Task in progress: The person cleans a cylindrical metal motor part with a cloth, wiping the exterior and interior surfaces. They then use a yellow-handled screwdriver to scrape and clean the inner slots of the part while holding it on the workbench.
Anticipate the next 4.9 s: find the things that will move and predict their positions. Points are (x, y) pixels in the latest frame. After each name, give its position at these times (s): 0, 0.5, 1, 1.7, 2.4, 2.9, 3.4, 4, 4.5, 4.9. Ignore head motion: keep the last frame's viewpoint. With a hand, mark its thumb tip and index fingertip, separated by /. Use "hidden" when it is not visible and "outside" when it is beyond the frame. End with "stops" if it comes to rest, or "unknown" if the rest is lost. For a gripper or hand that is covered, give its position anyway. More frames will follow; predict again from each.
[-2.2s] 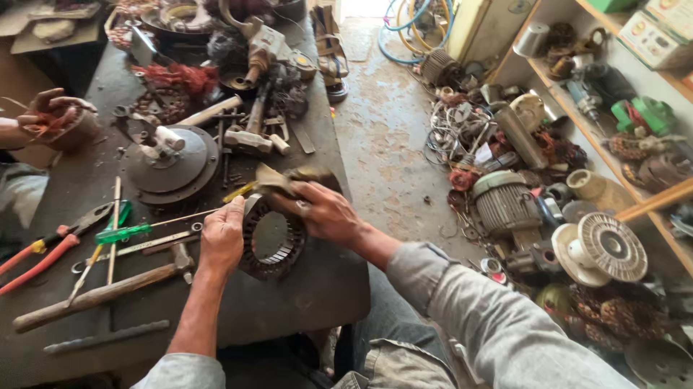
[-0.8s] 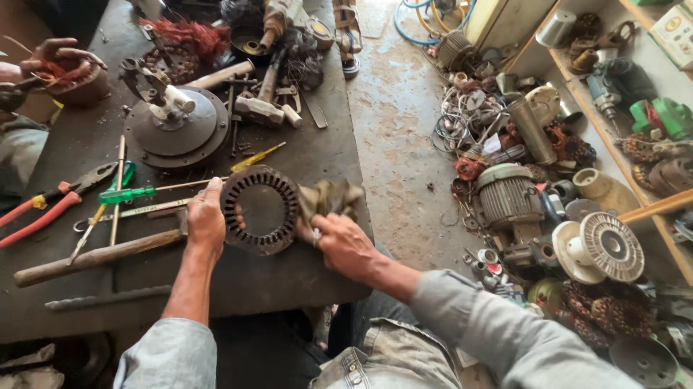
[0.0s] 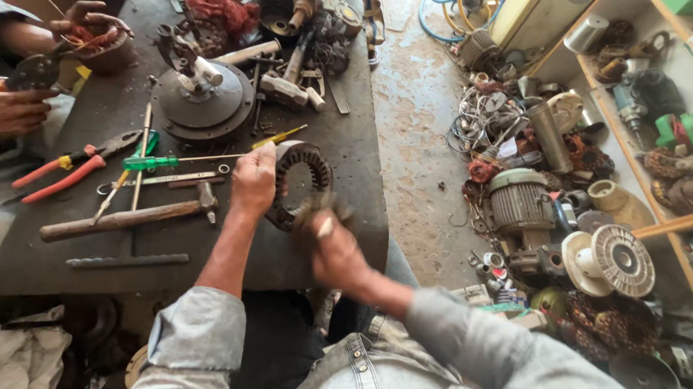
slotted metal motor stator ring: (299, 184) (289, 184) (297, 187) (321, 176) (322, 175) (314, 156) (313, 165) (334, 191) (330, 197) (327, 200)
dirty olive-brown cloth: (317, 220) (288, 236) (311, 235) (333, 200) (379, 197) (350, 106) stops
small yellow-handled screwdriver: (278, 137) (278, 137) (278, 137) (278, 137) (278, 137) (269, 133) (310, 98) (367, 228) (362, 233) (358, 230)
left hand: (269, 141)/(275, 158) (254, 153)/(274, 152) (270, 154)/(278, 151) (310, 165)/(311, 159) (315, 168)/(320, 166) (312, 157)/(313, 159) (296, 154)/(303, 168) (313, 168)/(322, 173) (310, 179)/(329, 197) (295, 172)/(328, 193)
right hand: (313, 239)/(303, 219) (303, 268)/(280, 249) (316, 264)/(293, 244) (338, 196)/(322, 182) (407, 178)/(386, 170) (291, 124)/(282, 125) (307, 102)/(313, 85) (363, 233)/(362, 215) (361, 238)/(357, 223) (358, 236)/(352, 220)

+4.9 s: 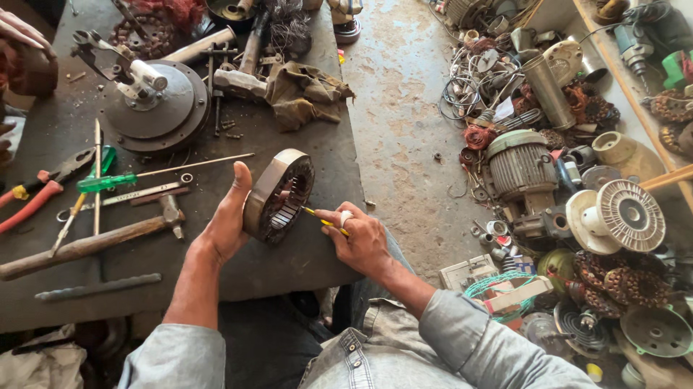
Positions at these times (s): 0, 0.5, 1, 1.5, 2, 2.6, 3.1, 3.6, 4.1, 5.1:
slotted metal motor stator ring: (279, 197) (280, 195) (286, 195) (288, 193) (286, 187) (270, 170) (261, 175) (272, 174) (268, 174) (262, 182)
small yellow-handled screwdriver: (325, 220) (323, 216) (337, 217) (340, 212) (341, 209) (341, 202) (325, 195) (322, 190) (318, 186) (312, 190)
left hand: (245, 170)/(289, 186) (284, 202)/(288, 193) (274, 198)/(278, 188) (324, 114)/(330, 79) (299, 142)/(289, 129) (295, 126)/(293, 124) (277, 126)/(278, 128) (292, 125)/(287, 123) (285, 124)/(282, 124) (263, 133)/(266, 136)
right hand: (326, 227)/(317, 211) (327, 225)/(315, 210) (339, 225)/(332, 207) (342, 221)/(336, 203) (337, 213)/(335, 197) (337, 206)/(338, 194) (325, 200)/(323, 189) (326, 199)/(323, 186) (324, 191)/(321, 183) (320, 199)/(316, 189)

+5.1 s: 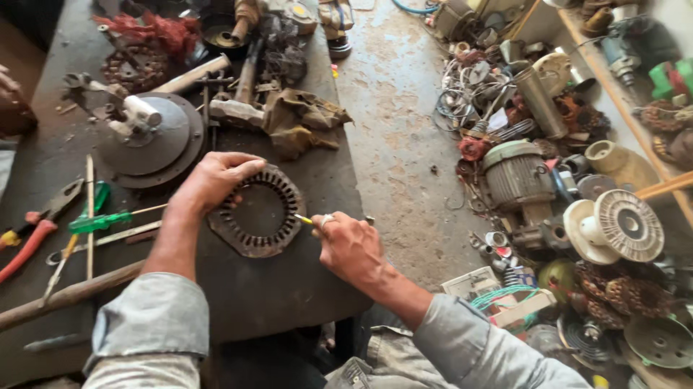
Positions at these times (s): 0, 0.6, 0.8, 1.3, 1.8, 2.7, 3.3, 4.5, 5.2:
slotted metal motor stator ring: (257, 210) (254, 209) (259, 209) (252, 210) (259, 212) (266, 212) (255, 219) (260, 211) (270, 216)
left hand: (257, 163)/(260, 164) (255, 164)/(259, 164) (253, 165)/(258, 164) (247, 167)/(253, 165) (259, 168)/(259, 163) (272, 167)/(266, 160) (242, 177)/(243, 173) (249, 169)/(250, 170) (258, 162)/(256, 166)

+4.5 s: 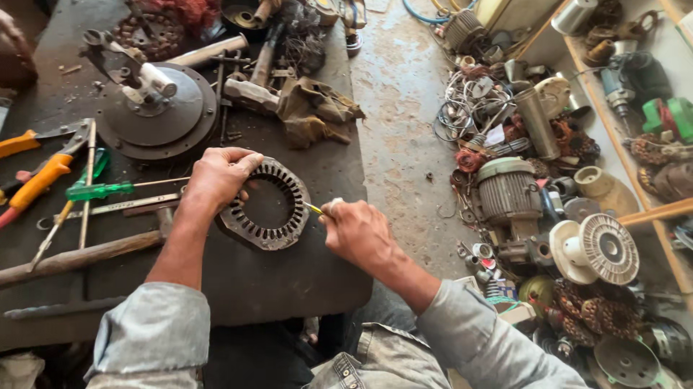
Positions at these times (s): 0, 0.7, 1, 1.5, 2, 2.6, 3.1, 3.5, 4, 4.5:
slotted metal motor stator ring: (263, 202) (274, 206) (277, 200) (261, 203) (257, 199) (276, 209) (275, 211) (301, 211) (280, 214) (267, 216)
left hand: (258, 158)/(258, 159) (271, 152)/(266, 156) (266, 154)/(261, 160) (260, 157)/(261, 161) (260, 157)/(265, 159) (287, 159)/(283, 152) (295, 163)/(287, 154) (310, 177)/(303, 164) (291, 171)/(285, 156) (269, 172)/(267, 156)
right hand: (324, 219)/(323, 213) (329, 215)/(327, 213) (322, 224)/(323, 215) (325, 228)/(316, 211) (330, 230)/(309, 211) (330, 232)/(320, 215) (323, 230)/(315, 215) (321, 230)/(328, 232) (317, 225)/(317, 220) (316, 221)/(311, 213)

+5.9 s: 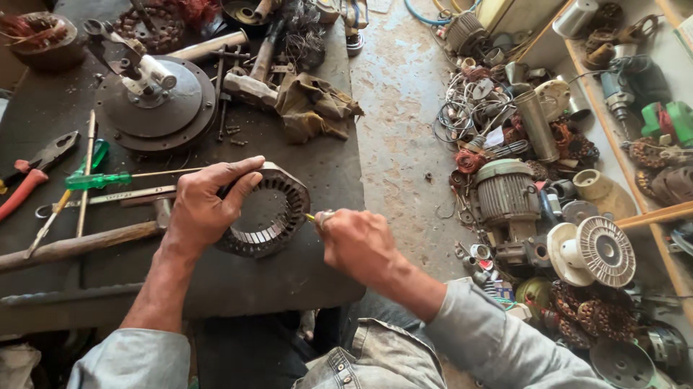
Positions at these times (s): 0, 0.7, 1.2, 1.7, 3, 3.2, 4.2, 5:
slotted metal motor stator ring: (263, 210) (260, 209) (263, 211) (276, 212) (270, 213) (264, 209) (275, 191) (289, 188)
small yellow-handled screwdriver: (313, 218) (318, 217) (332, 245) (322, 218) (320, 220) (317, 230) (357, 202) (327, 199)
left hand: (258, 177)/(258, 157) (249, 176)/(249, 156) (256, 169)/(253, 152) (289, 178)/(286, 158) (266, 187)/(267, 166) (265, 171)/(263, 153) (268, 138)/(267, 144) (289, 133)/(278, 137)
right hand: (325, 229)/(327, 230) (327, 229)/(326, 222) (326, 249)/(325, 240) (331, 226)/(329, 222) (328, 225)/(322, 221) (337, 233)/(332, 228) (361, 213)/(359, 209) (334, 202)/(330, 195)

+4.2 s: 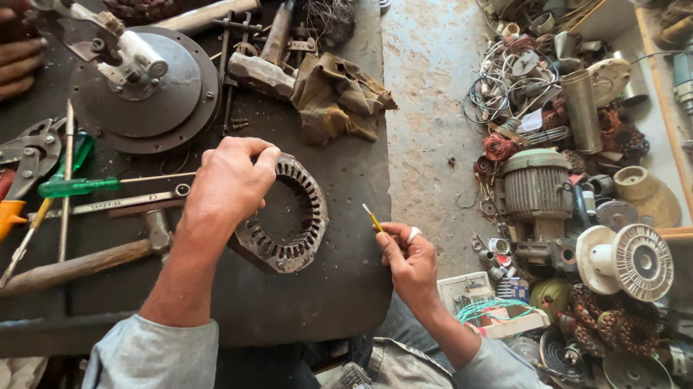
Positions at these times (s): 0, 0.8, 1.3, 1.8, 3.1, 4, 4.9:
slotted metal motor stator ring: (279, 213) (297, 209) (279, 199) (275, 194) (268, 197) (265, 200) (250, 217)
small yellow-handled screwdriver: (376, 221) (341, 224) (342, 220) (339, 219) (331, 222) (331, 217) (316, 233)
left hand: (274, 149)/(274, 152) (301, 142)/(287, 143) (286, 142)/(280, 146) (282, 140)/(281, 146) (279, 143)/(279, 146) (279, 147)/(282, 147) (244, 165)/(255, 159)
right hand: (380, 236)/(377, 229) (349, 228)/(345, 218) (347, 225)/(341, 216) (343, 224)/(337, 213) (341, 231)/(335, 215) (332, 223)/(326, 209) (321, 239)/(317, 223)

